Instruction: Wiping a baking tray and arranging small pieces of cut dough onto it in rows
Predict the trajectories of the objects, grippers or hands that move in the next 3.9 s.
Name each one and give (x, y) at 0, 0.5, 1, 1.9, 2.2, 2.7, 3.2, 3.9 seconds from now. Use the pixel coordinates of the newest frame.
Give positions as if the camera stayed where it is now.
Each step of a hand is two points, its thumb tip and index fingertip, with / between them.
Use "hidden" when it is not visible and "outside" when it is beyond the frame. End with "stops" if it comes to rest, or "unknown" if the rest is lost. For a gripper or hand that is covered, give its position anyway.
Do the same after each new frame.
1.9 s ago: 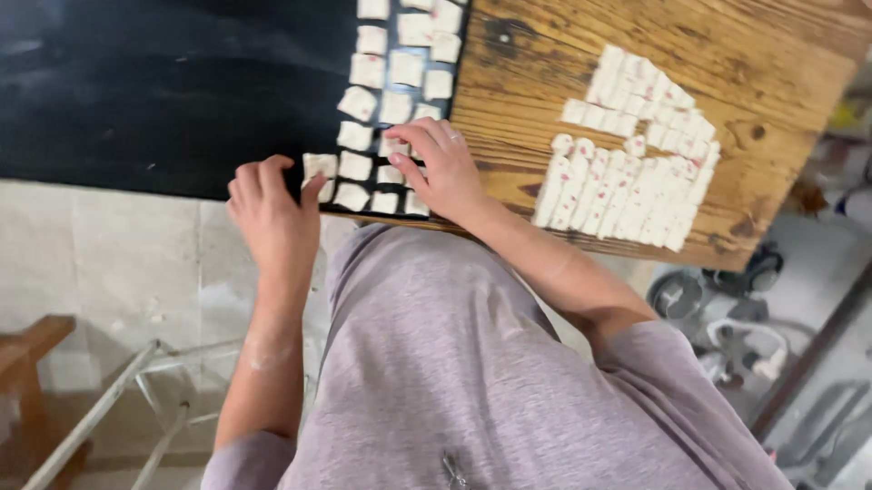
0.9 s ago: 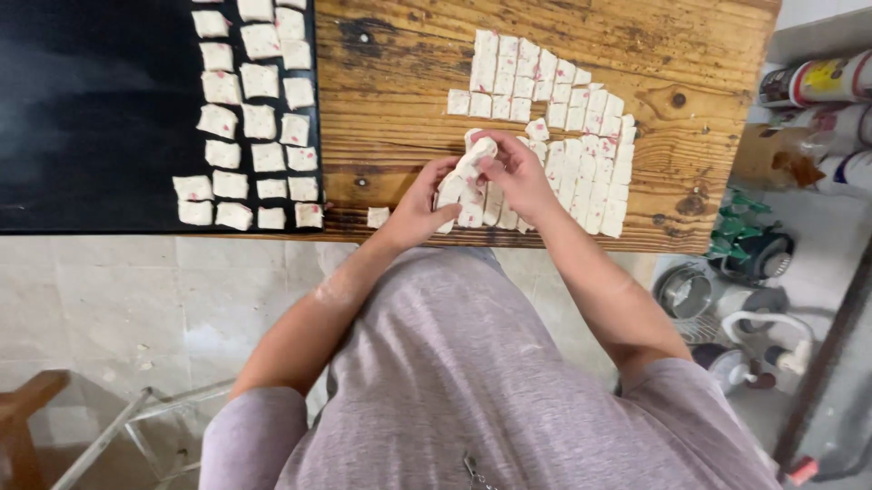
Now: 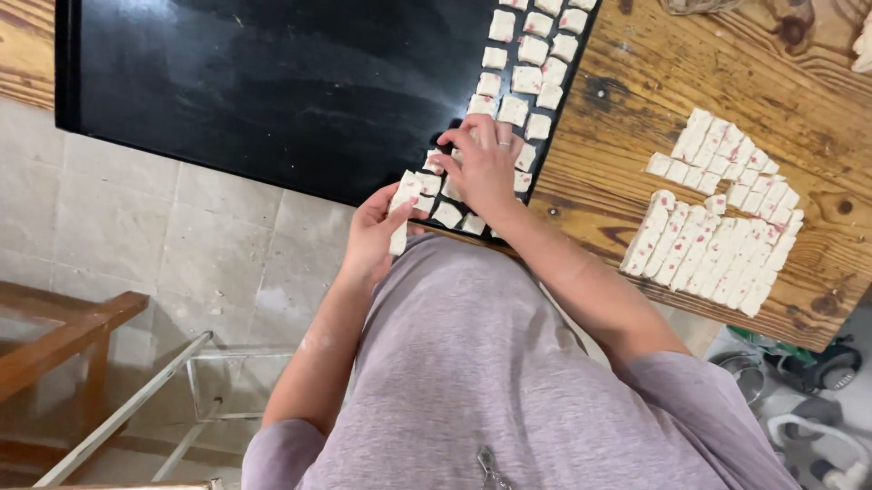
long dough strip: (403, 211) (404, 177) (424, 161) hidden hidden hidden hidden hidden
short dough strip: (691, 136) (691, 136) (691, 136) (691, 136) (691, 136) (691, 136) (702, 133) (631, 138)
left hand: (413, 204)/(410, 183) (413, 183)/(413, 163) (421, 170)/(424, 149) (432, 130)/(417, 103) (426, 147)/(414, 128) (612, 185)/(620, 180) (688, 168)/(687, 142) (629, 141)/(623, 128)
right hand: (432, 153)/(442, 144) (437, 127)/(445, 113) (443, 94)/(447, 78) (468, 55)/(466, 55) (499, 45)/(501, 26) (698, 141)/(722, 112) (692, 149)/(701, 131) (652, 130)/(652, 110)

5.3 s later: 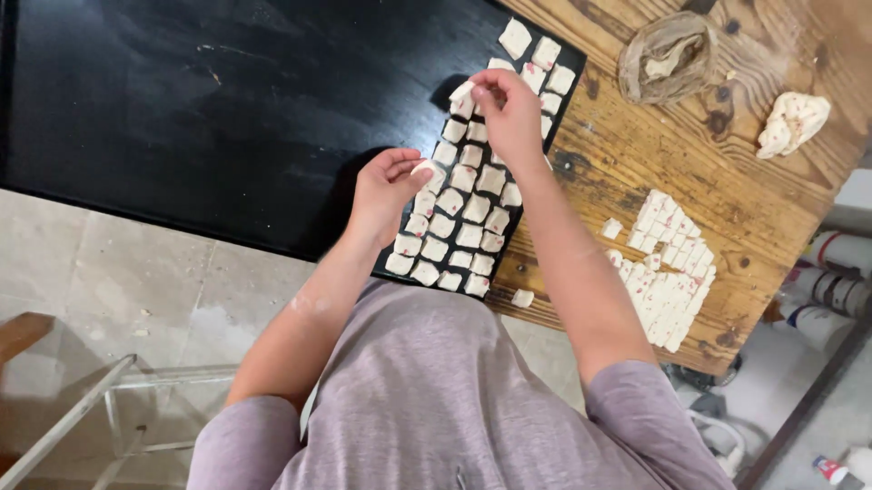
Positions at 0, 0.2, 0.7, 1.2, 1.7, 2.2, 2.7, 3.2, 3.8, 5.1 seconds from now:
short dough strip: (426, 171) (430, 153) hidden hidden hidden hidden hidden hidden hidden hidden
long dough strip: (616, 261) (616, 261) (616, 261) (616, 261) (616, 261) (616, 261) (616, 261) (601, 302) (613, 285) (323, 258)
left hand: (430, 175)/(419, 160) (437, 154)/(426, 148) (446, 103)/(443, 76) (412, 128)/(415, 110) (349, 171)/(352, 161) (362, 209)/(365, 203) (496, 269)/(505, 261) (599, 327)/(602, 288) (610, 304)/(605, 281) (341, 263)/(326, 237)
right hand: (474, 98)/(468, 93) (481, 71)/(471, 71) (477, 49)/(484, 51) (530, 52)/(538, 32) (533, 159)/(551, 148) (533, 16)/(530, 11) (605, 279)/(619, 247) (603, 299)/(613, 286) (634, 286)/(632, 275) (386, 265)/(389, 253)

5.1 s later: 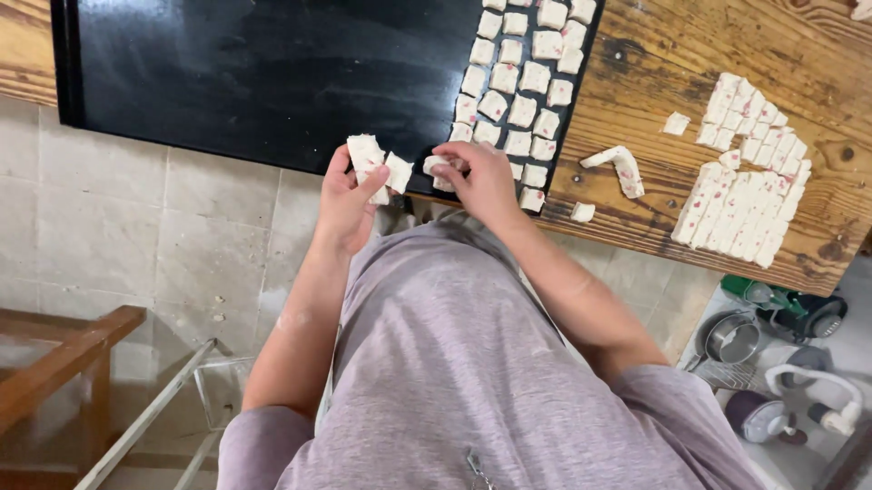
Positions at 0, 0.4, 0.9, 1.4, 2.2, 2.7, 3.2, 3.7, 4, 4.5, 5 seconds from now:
long dough strip: (368, 166) (379, 164) (401, 168) (392, 151) (425, 81) hidden hidden hidden hidden hidden hidden
narrow dough strip: (620, 161) (620, 161) (620, 161) (620, 161) (620, 161) (620, 161) (612, 161) (637, 108) (526, 111) (440, 58) (433, 39)
left hand: (386, 168)/(368, 144) (385, 168)/(379, 145) (409, 180)/(401, 157) (397, 161)/(393, 136) (424, 99)/(409, 92) (414, 102)/(411, 89) (508, 151)/(516, 139) (628, 123)/(629, 104) (527, 119)/(531, 95) (445, 78)/(445, 69) (438, 46)/(438, 37)
right hand: (431, 165)/(433, 151) (412, 165)/(413, 148) (416, 137)/(413, 130) (435, 90)/(431, 82) (440, 63)/(435, 51) (468, 31)/(458, 16) (608, 168)/(609, 152) (644, 100)/(651, 75) (559, 28)/(559, 8) (450, 19)/(447, 18) outside

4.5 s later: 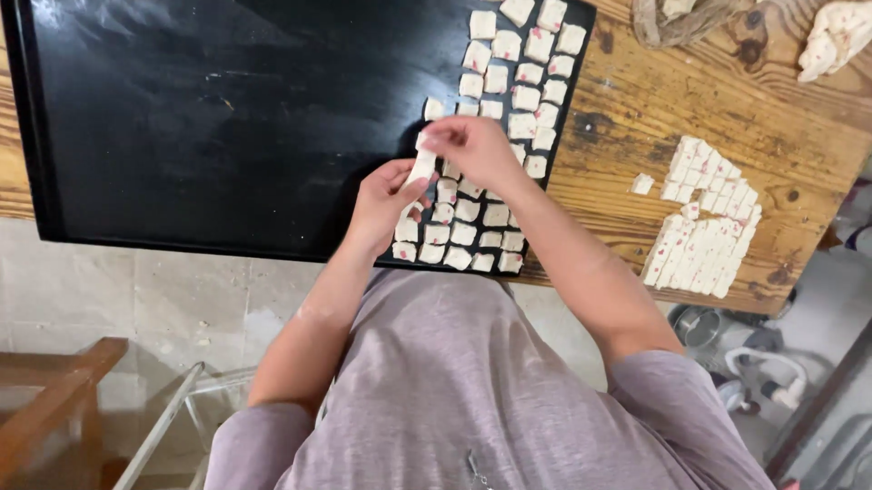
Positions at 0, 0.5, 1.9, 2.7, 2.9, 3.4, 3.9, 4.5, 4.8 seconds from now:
narrow dough strip: (421, 166) (414, 150) outside hidden hidden hidden hidden hidden hidden
small dough square: (558, 271) (558, 271) (558, 271) (558, 271) (562, 271) (499, 266) (385, 252) stops
small dough square: (642, 184) (642, 184) (642, 184) (635, 192) (626, 212) (561, 234) (383, 233) stops
left hand: (427, 184)/(426, 172) (419, 155)/(418, 141) (412, 91)/(408, 73) (562, 273)/(573, 250) (561, 279)/(565, 265) (504, 272)/(508, 261) (382, 255)/(367, 245) (417, 231)/(411, 225) (652, 219)/(644, 199)
right hand: (429, 131)/(426, 125) (423, 115)/(419, 109) outside (641, 194)/(649, 176) (624, 219)/(638, 204) (569, 239)/(571, 224) (387, 235)/(388, 226) (677, 159)/(690, 135) (679, 179)/(699, 159)

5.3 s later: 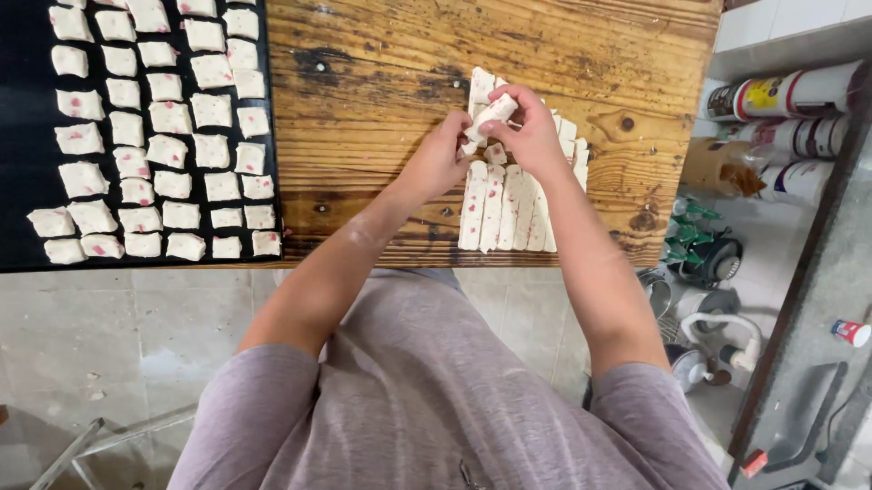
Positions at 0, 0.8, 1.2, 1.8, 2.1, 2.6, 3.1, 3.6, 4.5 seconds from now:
short dough strip: (490, 117) (131, 241) (47, 235) (17, 214) (10, 210) outside hidden hidden hidden
short dough strip: (480, 88) (480, 88) (480, 88) (480, 88) (480, 88) (480, 88) (480, 88) (480, 88) (511, 119)
left hand: (462, 159)/(475, 128) (115, 259)/(102, 236) (52, 246)/(45, 232) outside outside outside outside (136, 181)/(143, 172) (503, 149)/(492, 129)
right hand: (482, 125)/(491, 99) (129, 186)/(118, 161) outside outside outside outside outside/(18, 90) (342, 63)/(359, 35) (499, 128)/(507, 107)

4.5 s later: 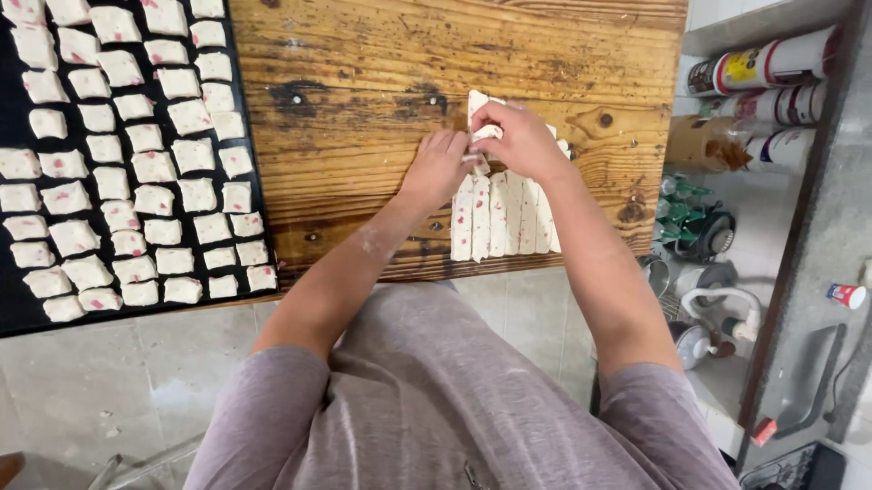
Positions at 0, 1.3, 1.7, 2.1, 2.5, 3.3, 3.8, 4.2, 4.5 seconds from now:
short dough strip: (484, 136) outside (2, 176) outside hidden hidden hidden hidden hidden
long dough strip: (462, 220) (462, 220) (462, 220) (462, 220) (462, 220) (464, 230) (461, 219) (248, 212) outside
left hand: (479, 165)/(466, 147) outside outside outside outside (441, 255)/(437, 206) (449, 255)/(455, 207) (227, 215)/(233, 198) outside
right hand: (472, 148)/(477, 127) outside outside outside outside (459, 228)/(468, 204) (472, 204)/(474, 188) (255, 157)/(244, 135) outside

